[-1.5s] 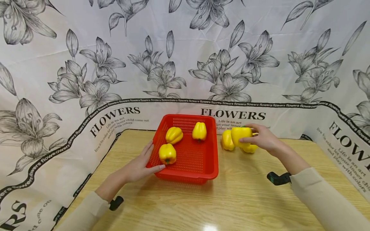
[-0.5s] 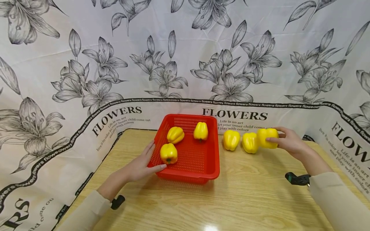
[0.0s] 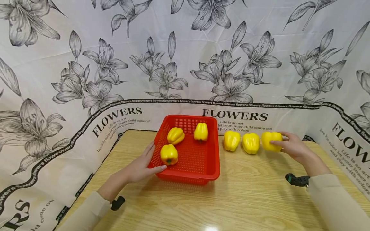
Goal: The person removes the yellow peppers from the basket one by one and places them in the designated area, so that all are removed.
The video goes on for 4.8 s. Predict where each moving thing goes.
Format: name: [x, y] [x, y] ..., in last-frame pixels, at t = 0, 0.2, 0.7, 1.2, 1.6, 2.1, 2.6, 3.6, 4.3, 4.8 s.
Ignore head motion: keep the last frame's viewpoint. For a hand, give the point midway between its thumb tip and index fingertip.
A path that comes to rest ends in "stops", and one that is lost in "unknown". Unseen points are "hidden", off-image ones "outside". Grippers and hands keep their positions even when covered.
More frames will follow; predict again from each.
right hand: [278, 136] [278, 138] [278, 139] [279, 139] [282, 139] [286, 140] [288, 139] [278, 133] [246, 131] [222, 133]

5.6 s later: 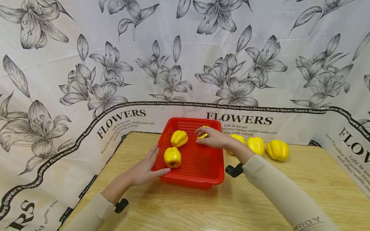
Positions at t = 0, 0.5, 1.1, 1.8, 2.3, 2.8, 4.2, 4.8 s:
yellow bell pepper: [179, 139] [179, 139] [179, 139] [177, 140] [176, 136] [175, 127] [209, 126] [223, 136]
right hand: [201, 137] [194, 131] [192, 133] [184, 136] [182, 132] [181, 123] [215, 120] [228, 129]

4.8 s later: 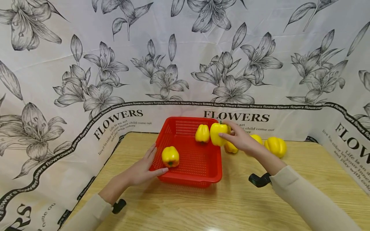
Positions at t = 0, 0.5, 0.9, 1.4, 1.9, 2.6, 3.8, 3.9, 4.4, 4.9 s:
yellow bell pepper: [220, 134] [228, 140] [231, 151] [233, 166] stops
right hand: [225, 127] [234, 133] [237, 145] [238, 157] [241, 158] [243, 158] [243, 150] [243, 147] [236, 142] [226, 138]

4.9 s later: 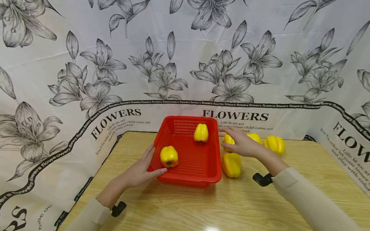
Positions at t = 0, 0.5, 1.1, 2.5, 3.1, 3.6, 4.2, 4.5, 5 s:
yellow bell pepper: [201, 133] [201, 133] [201, 133] [200, 135] [201, 137] [200, 139] [201, 143] stops
right hand: [225, 137] [215, 137] [207, 135] [204, 135] [205, 136] [206, 137] [204, 141] [204, 142] [205, 145]

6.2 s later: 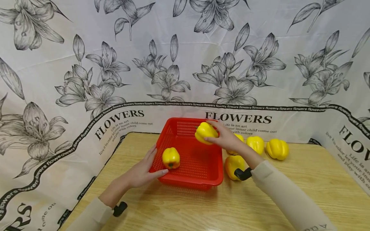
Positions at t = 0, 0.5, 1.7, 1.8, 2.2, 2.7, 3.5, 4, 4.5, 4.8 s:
yellow bell pepper: [206, 133] [215, 134] [244, 146] [246, 147] [251, 152] [255, 160] [259, 168] stops
right hand: [211, 129] [221, 129] [251, 139] [252, 140] [259, 145] [263, 154] [267, 163] [270, 164] stops

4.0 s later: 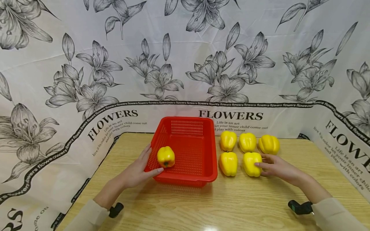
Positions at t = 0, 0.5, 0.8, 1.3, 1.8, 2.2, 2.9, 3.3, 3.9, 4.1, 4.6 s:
right hand: [262, 159] [263, 160] [264, 159] [257, 150] [243, 144] [226, 139] [190, 137] [176, 143] [170, 152] [171, 154] [172, 158]

